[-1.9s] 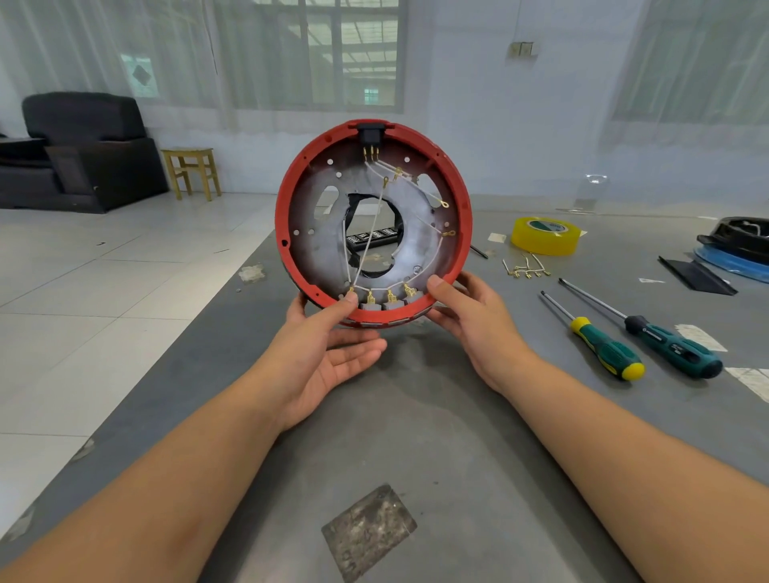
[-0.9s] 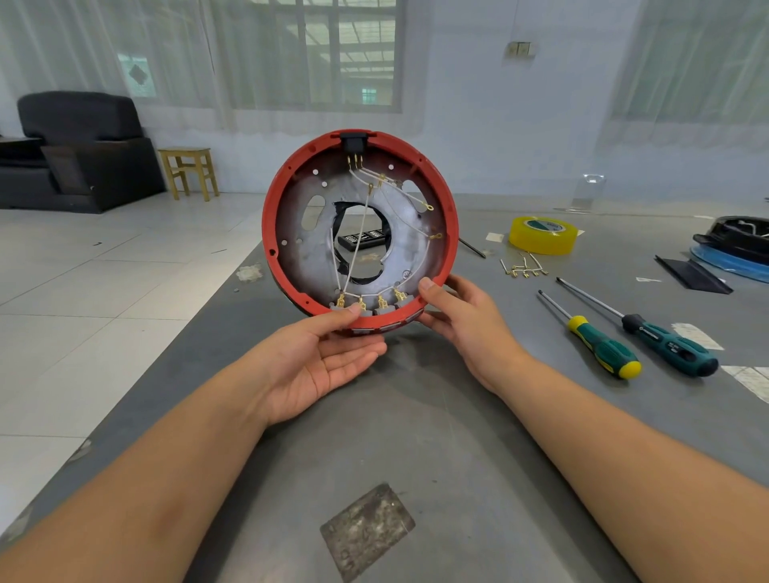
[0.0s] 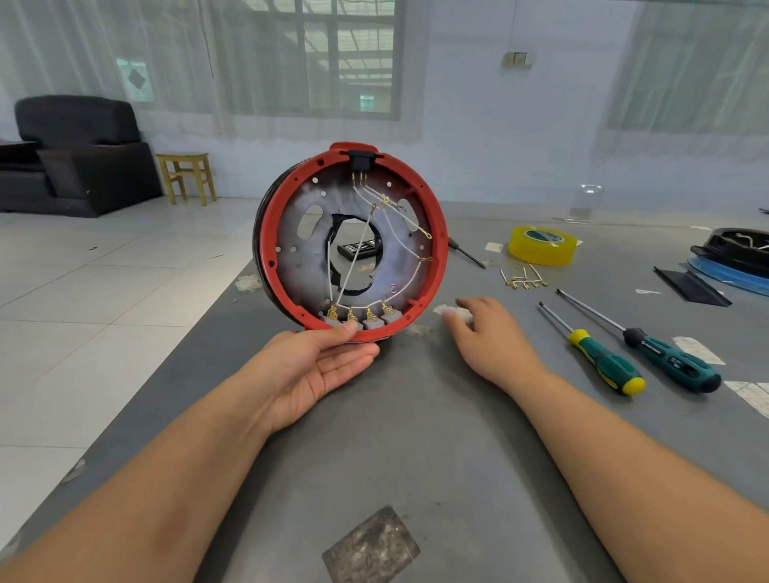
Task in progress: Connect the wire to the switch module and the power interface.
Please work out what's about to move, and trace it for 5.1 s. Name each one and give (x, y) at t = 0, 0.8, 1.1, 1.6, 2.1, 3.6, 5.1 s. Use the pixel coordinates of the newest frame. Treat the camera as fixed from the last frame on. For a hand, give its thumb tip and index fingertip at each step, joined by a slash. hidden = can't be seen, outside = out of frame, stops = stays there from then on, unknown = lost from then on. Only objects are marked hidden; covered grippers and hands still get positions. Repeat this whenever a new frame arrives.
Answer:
round red and black appliance housing: (352, 243) (351, 242) (349, 241) (341, 244) (342, 242) (344, 244) (405, 253)
short white wire with terminals: (503, 276) (489, 274) (450, 292) (413, 339) (407, 345) (415, 309) (393, 302)
left hand: (359, 331)/(366, 334) (360, 323)/(367, 330) (360, 323)/(368, 330) (356, 326)/(366, 331) (356, 325)/(366, 331) (357, 329)/(366, 333) (385, 347)/(384, 345)
right hand: (446, 309)/(452, 309) (468, 289)/(497, 287) (460, 307)/(462, 318) (446, 342)/(424, 335) (431, 341)/(429, 345) (420, 324)/(418, 321) (387, 318)/(398, 309)

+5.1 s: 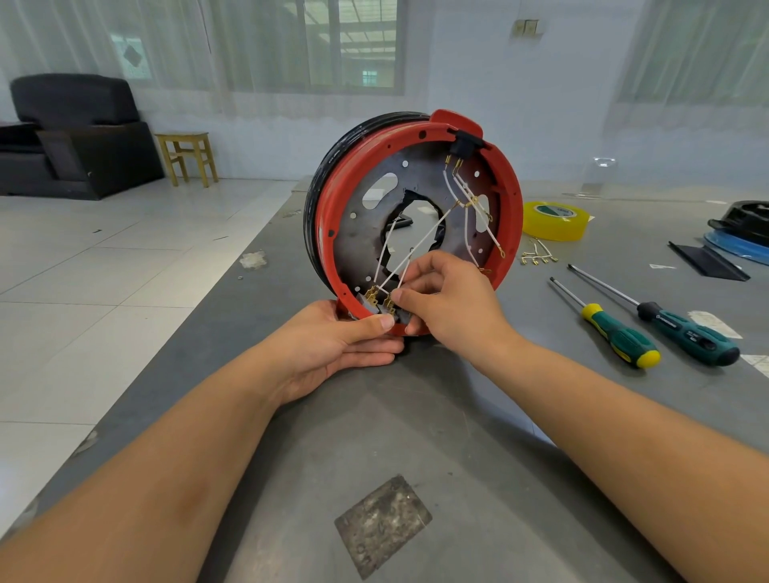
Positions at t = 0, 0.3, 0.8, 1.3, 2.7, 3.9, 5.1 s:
round red and black appliance housing: (415, 224) (415, 224) (412, 223) (389, 218) (375, 212) (361, 212) (355, 214)
short white wire with terminals: (402, 273) (402, 271) (400, 272) (375, 268) (361, 258) (353, 254) (347, 259)
short white wire with terminals: (547, 250) (547, 250) (547, 250) (547, 250) (545, 246) (446, 283) (424, 326)
left hand: (394, 320)/(393, 319) (394, 322)/(393, 321) (389, 317)/(390, 317) (368, 304)/(374, 311) (376, 286)/(386, 295) (368, 286)/(380, 295) (364, 290)/(375, 295)
right hand: (396, 292)/(406, 282) (395, 294)/(404, 286) (397, 290)/(401, 281) (449, 258)/(482, 248) (496, 263)/(507, 256) (456, 294)/(457, 300) (462, 312)/(439, 310)

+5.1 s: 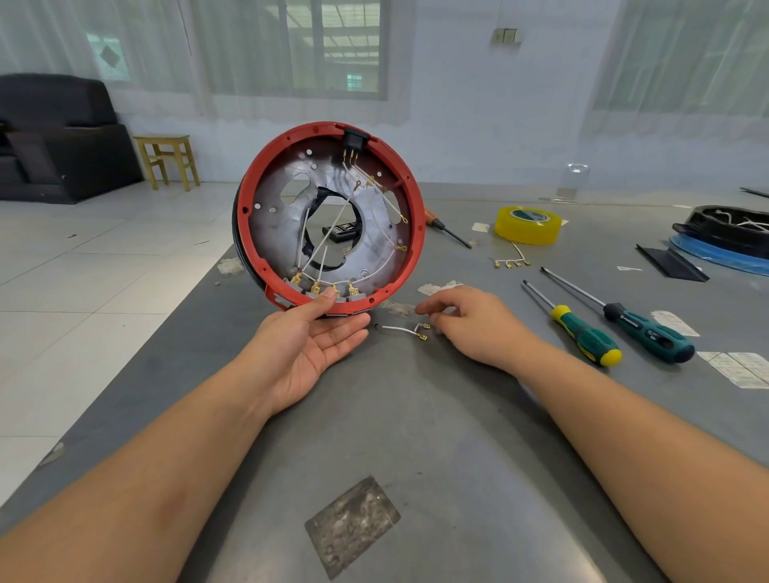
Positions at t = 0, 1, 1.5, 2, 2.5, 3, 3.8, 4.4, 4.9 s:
round red and black appliance housing: (329, 220) (337, 220) (359, 219) (366, 222) (365, 222) (366, 222) (364, 222) (369, 222) (371, 223)
short white wire with terminals: (322, 264) (328, 265) (342, 270) (347, 272) stops
short white wire with terminals: (400, 329) (409, 278) (359, 258) (363, 263) (361, 267) stops
left hand: (339, 295)/(350, 299) (344, 297)/(356, 304) (351, 302)/(369, 313) stops
right hand: (437, 315)/(415, 313) (393, 298)/(397, 301) (356, 270)/(364, 282) (360, 278)/(366, 288) (358, 283)/(363, 291) (357, 284)/(360, 291) (355, 287)/(361, 294) (364, 277)/(364, 283) (377, 288)/(372, 289)

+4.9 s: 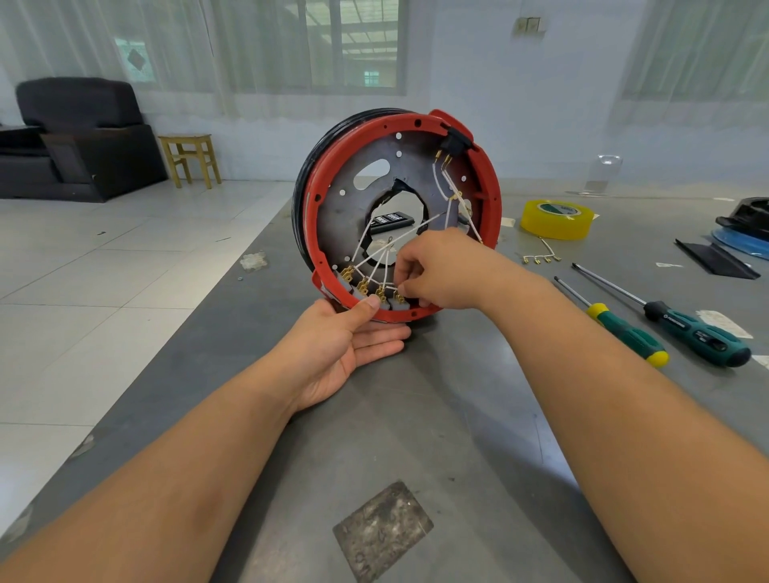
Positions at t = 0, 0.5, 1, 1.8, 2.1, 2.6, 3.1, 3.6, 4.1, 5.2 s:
round red and black appliance housing: (398, 216) (392, 217) (393, 218) (389, 216) (386, 216) (371, 211) (394, 216) (409, 288) (416, 291) (403, 293)
short white wire with terminals: (387, 266) (382, 266) (380, 268) (376, 268) (378, 267) (373, 264) (387, 266) (389, 287) (394, 292) (401, 296)
left hand: (378, 301)/(392, 310) (379, 307)/(394, 318) (380, 311)/(394, 322) (378, 312)/(392, 322) (378, 312)/(392, 318) (376, 306)/(391, 310) (384, 290)/(397, 310) (370, 279)/(358, 345) (366, 294)/(362, 282) (370, 305)/(368, 281)
right hand: (403, 284)/(398, 285) (404, 282)/(399, 289) (397, 279)/(394, 283) (396, 283)/(393, 290) (395, 287)/(393, 291) (400, 284)/(385, 276) (417, 315)/(424, 295) (406, 317)/(413, 300) (415, 310)/(421, 312) (416, 307)/(443, 320)

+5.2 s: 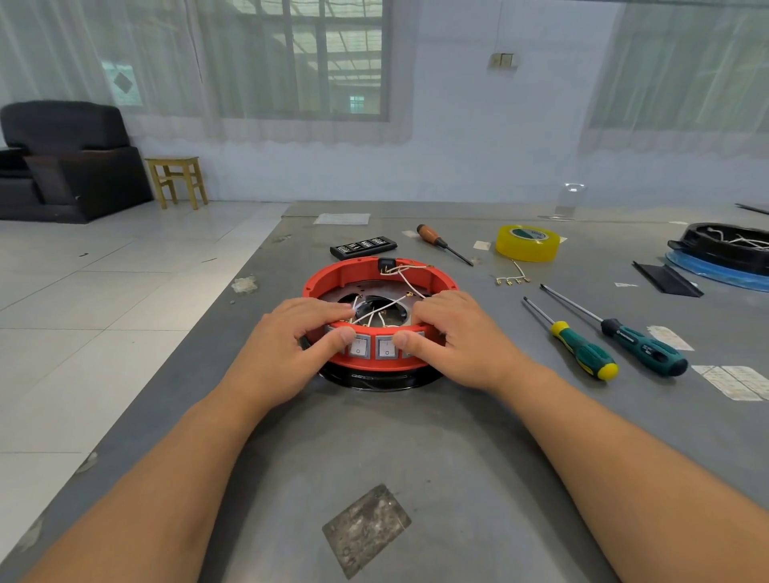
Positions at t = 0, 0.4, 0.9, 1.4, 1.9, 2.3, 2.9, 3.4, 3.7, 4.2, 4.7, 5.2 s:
round red and black appliance housing: (380, 320) (378, 312) (379, 276) (369, 274) (369, 274) (369, 274) (369, 274) (369, 274) (369, 274) (369, 274) (369, 274) (371, 304)
branched white wire with several brass terminals: (513, 276) (513, 276) (510, 275) (507, 275) (503, 271) (425, 280) (382, 286) (368, 271) (363, 270) (356, 258) (342, 276) (351, 283)
left hand: (354, 327)/(353, 305) (343, 328)/(348, 309) (382, 326)/(385, 315) (375, 326)/(382, 312) (375, 325)/(384, 310) (362, 317)/(373, 327) (352, 314)/(352, 313) (318, 296)/(325, 306) (346, 303)/(344, 310) (357, 303)/(356, 302) (334, 299)/(338, 305) (313, 298)/(289, 308)
right hand: (395, 328)/(420, 340) (407, 327)/(413, 333) (475, 261)/(472, 264) (514, 283)/(501, 277) (469, 287)/(476, 283) (418, 272)/(415, 274) (361, 296)/(354, 300) (401, 273)/(398, 275) (363, 275)/(359, 292) (365, 280)/(358, 282) (345, 291)/(340, 290) (359, 302)/(356, 308)

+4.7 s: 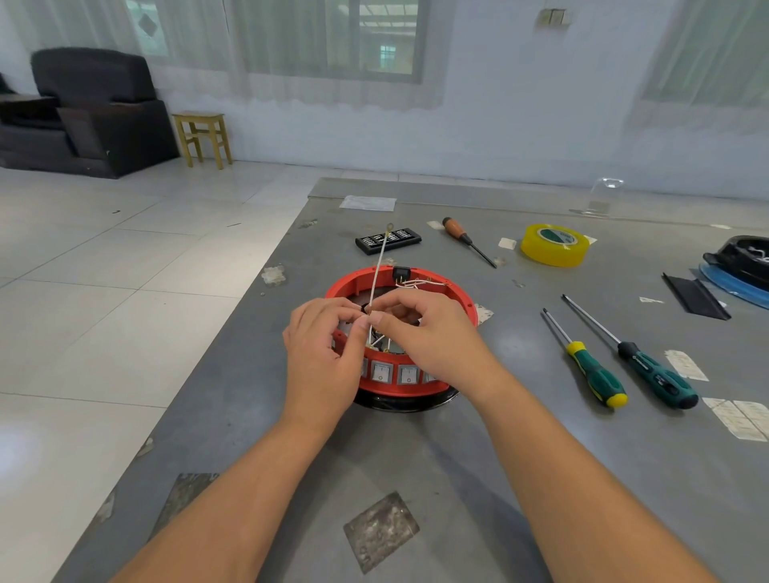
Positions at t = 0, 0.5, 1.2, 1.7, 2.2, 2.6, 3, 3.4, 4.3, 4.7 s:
round red and black appliance housing: (400, 337) (398, 336) (407, 289) (410, 284) (407, 284) (408, 283) (408, 283) (408, 284) (404, 285) (402, 285)
branched white wire with several brass terminals: (371, 303) (379, 307) (384, 309) (391, 288) (384, 301) stops
left hand: (362, 318)/(365, 322) (341, 311)/(317, 312) (362, 312)/(331, 274) (368, 325)/(332, 291) (367, 337)/(330, 298) (365, 339)/(328, 297) (366, 339)/(328, 298) (384, 372)/(319, 267) (380, 376)/(326, 273) (381, 372)/(323, 273)
right hand: (373, 313)/(368, 311) (384, 320)/(381, 324) (395, 314)/(394, 312) (395, 306)/(390, 305) (384, 323)/(388, 330) (384, 321)/(387, 329) (383, 324)/(389, 333) (384, 327)/(388, 334) (385, 326)/(388, 332) (395, 340)/(401, 338)

